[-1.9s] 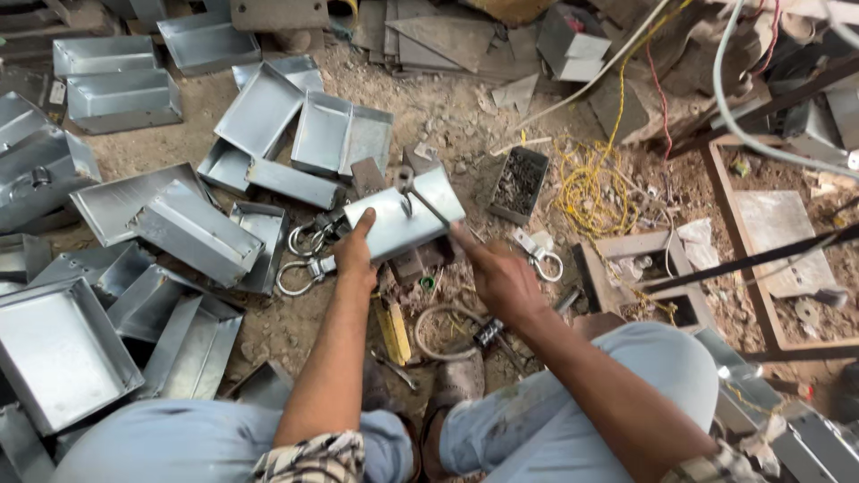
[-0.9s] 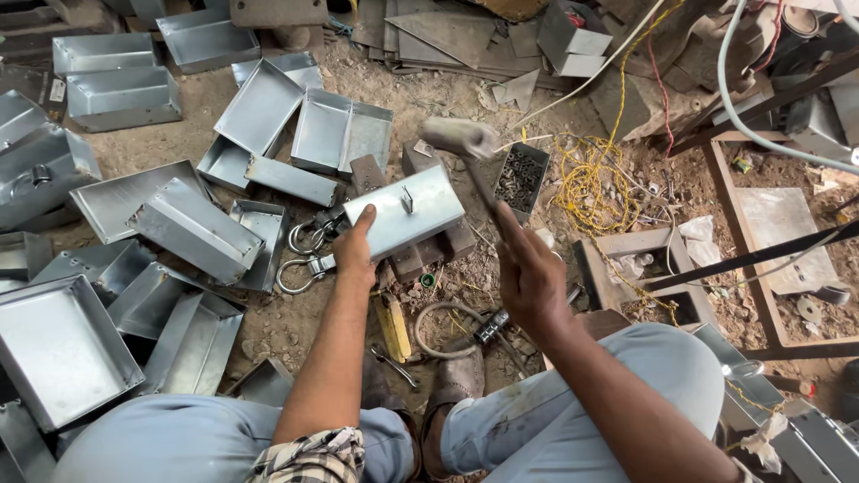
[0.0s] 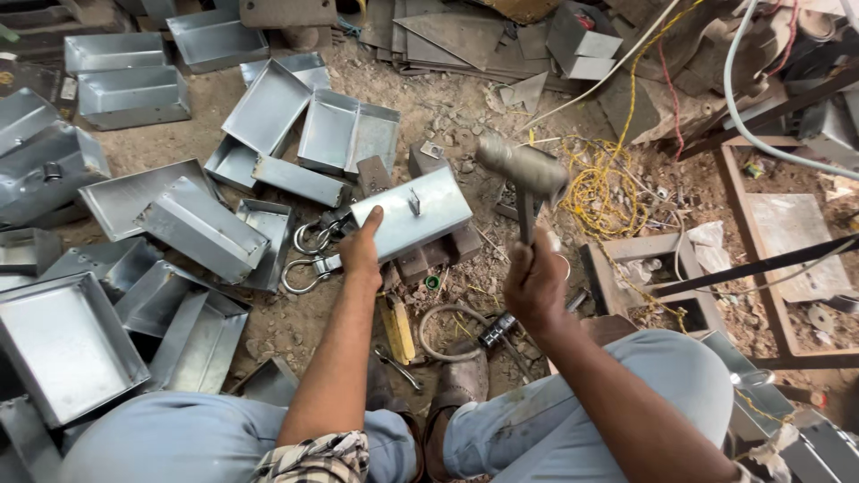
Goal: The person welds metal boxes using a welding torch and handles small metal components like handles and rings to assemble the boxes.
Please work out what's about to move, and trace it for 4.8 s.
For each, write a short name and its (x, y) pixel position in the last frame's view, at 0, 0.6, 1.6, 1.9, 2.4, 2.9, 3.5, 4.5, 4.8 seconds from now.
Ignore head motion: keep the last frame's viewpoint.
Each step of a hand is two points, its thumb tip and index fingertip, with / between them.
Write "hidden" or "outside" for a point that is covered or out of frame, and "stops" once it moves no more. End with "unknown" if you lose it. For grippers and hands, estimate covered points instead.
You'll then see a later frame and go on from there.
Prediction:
galvanized metal box with latch tab: (411, 215) (406, 224) (410, 227) (404, 227) (403, 227) (403, 226) (411, 227) (422, 199) (420, 216)
hammer with pipe-shaped steel head: (525, 215) (453, 237) (518, 236) (452, 229) (442, 235) (449, 224) (458, 206) (511, 187) (482, 220)
left hand: (379, 214)/(377, 227) (373, 221)/(371, 231) (376, 225)/(374, 235) (371, 224)/(369, 231) (370, 225)/(370, 234) (375, 233)/(375, 232) (390, 235)/(379, 226) (441, 231)/(413, 230) (444, 256)/(422, 255)
right hand: (510, 244)/(505, 238) (473, 258)/(478, 282) (494, 248)/(487, 271) (473, 257)/(484, 288) (464, 258)/(478, 293) (466, 249)/(464, 276) (477, 243)/(477, 271) (525, 224)/(523, 260) (506, 244)/(512, 278)

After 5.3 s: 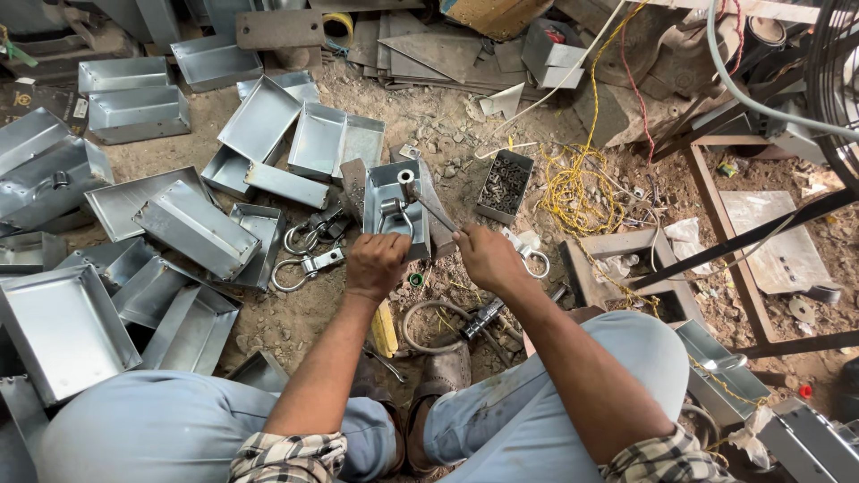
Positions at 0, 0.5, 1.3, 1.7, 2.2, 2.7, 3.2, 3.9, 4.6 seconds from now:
galvanized metal box with latch tab: (396, 208) (395, 205) (396, 203) (397, 201) (397, 201) (384, 188) (364, 216) stops
hammer with pipe-shaped steel head: (436, 215) (436, 202) (420, 207) (418, 201) (436, 207) (490, 165) (430, 218) (469, 196) (423, 222)
left hand: (412, 239)/(400, 248) (413, 235)/(397, 242) (424, 259)/(406, 253) (417, 253)/(407, 253) (416, 247)/(412, 247) (365, 176)/(374, 173) (297, 212)/(320, 217) (295, 217)/(325, 221) (294, 222)/(325, 226)
right hand: (455, 232)/(466, 244) (456, 234)/(445, 206) (448, 240)/(432, 214) (457, 242)/(432, 212) (467, 239)/(443, 210) (495, 206)/(496, 171) (448, 252)/(446, 225) (459, 233)/(453, 250) (437, 250)/(443, 267)

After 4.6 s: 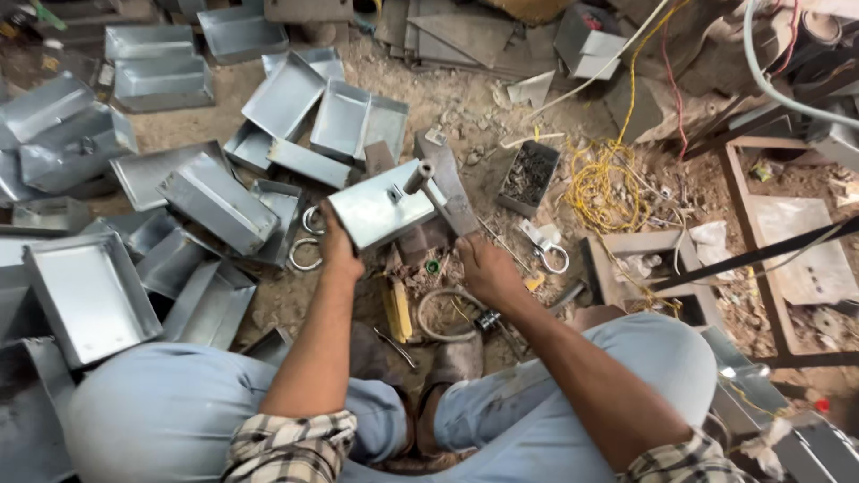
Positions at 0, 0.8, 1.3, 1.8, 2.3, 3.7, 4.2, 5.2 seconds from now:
galvanized metal box with latch tab: (385, 205) (387, 216) (392, 213) (393, 216) (404, 199) (399, 215) stops
hammer with pipe-shaped steel head: (446, 215) (448, 210) (443, 214) (446, 206) (464, 183) (439, 223) (444, 223) (484, 256)
left hand: (316, 206)/(346, 213) (367, 221)/(357, 207) (371, 214)/(361, 212) (370, 216)/(370, 214) (382, 199)/(371, 197) (372, 219)/(366, 219) (375, 222)/(366, 225) (362, 214)/(360, 221)
right hand: (458, 244)/(462, 262) (463, 237)/(464, 251) (458, 242)/(462, 256) (461, 237)/(460, 253) (475, 218)/(470, 236) (459, 246)/(462, 258) (461, 242)/(470, 259) (482, 279)/(484, 282)

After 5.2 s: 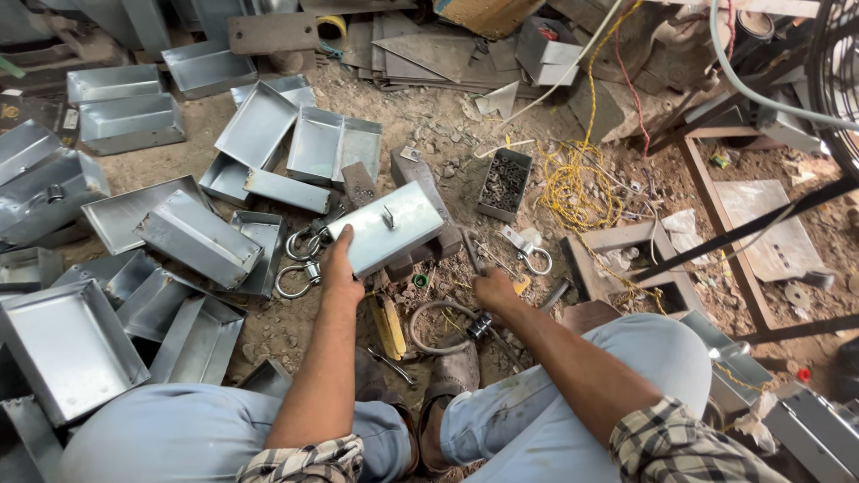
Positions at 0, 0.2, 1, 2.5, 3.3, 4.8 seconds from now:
galvanized metal box with latch tab: (384, 228) (381, 228) (373, 228) (384, 207) (369, 216) (358, 215)
hammer with pipe-shaped steel head: (474, 258) (473, 268) (455, 293) stops
yellow and black welding electrode holder: (482, 323) (482, 323) (494, 301) (516, 288) (530, 253) (473, 293)
left hand: (348, 230)/(346, 236) (338, 228)/(344, 235) (315, 229)/(333, 232) (319, 189)/(352, 194) (335, 177)/(354, 204) (309, 183)/(336, 209)
right hand: (473, 279)/(476, 282) (464, 287)/(475, 289) (468, 312)/(474, 297) (511, 282)/(509, 285) (510, 282)/(559, 246) (454, 327)/(473, 291)

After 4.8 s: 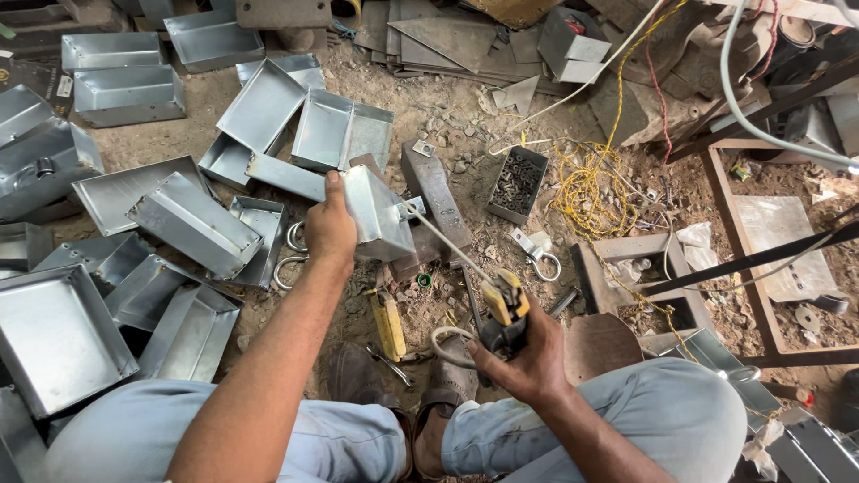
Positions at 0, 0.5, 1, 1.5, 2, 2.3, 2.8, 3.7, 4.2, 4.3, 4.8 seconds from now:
yellow and black welding electrode holder: (506, 317) (496, 316) (510, 318) (498, 316) (501, 317) (498, 318) (524, 313) (507, 314) (536, 307) (532, 305) (542, 281)
right hand: (476, 344)/(498, 307) (472, 345)/(495, 311) (480, 345)/(502, 301) (473, 346)/(496, 307) (473, 351)/(497, 315) (472, 347)/(498, 313) (488, 340)/(513, 300) (479, 343)/(497, 302) (500, 332)/(524, 301) (499, 330)/(523, 301) (500, 310)/(525, 286)

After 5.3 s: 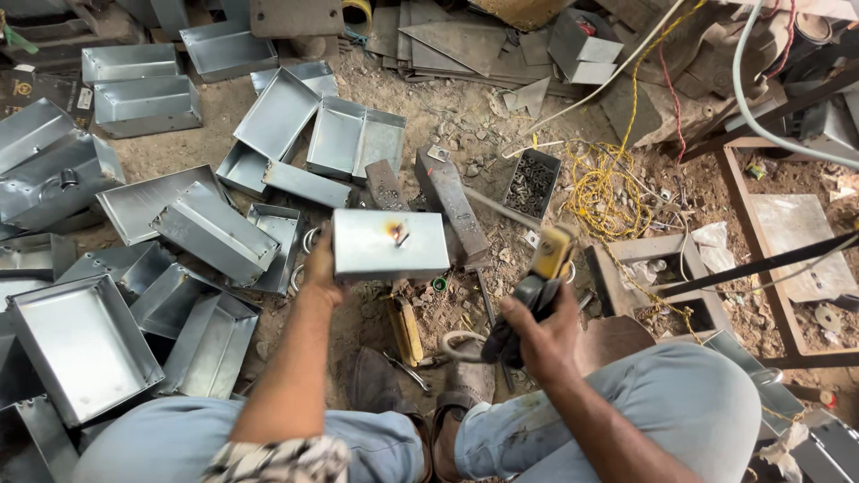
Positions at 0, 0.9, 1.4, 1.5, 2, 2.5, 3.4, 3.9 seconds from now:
yellow and black welding electrode holder: (538, 279) (476, 305) (476, 305) (477, 305) (475, 306) (500, 299) (482, 305) (499, 299)
left hand: (323, 227)/(353, 234) (340, 267)/(359, 271) (344, 263)/(358, 265) (344, 262)/(358, 265) (329, 276)/(355, 274) (329, 270)/(360, 276) (344, 267)/(358, 269) (336, 268)/(358, 269)
right hand: (504, 304)/(528, 286) (447, 338)/(473, 316) (450, 338)/(474, 313) (448, 337)/(474, 314) (446, 336)/(470, 317) (465, 329)/(487, 309) (456, 335)/(479, 317) (467, 327)/(489, 303)

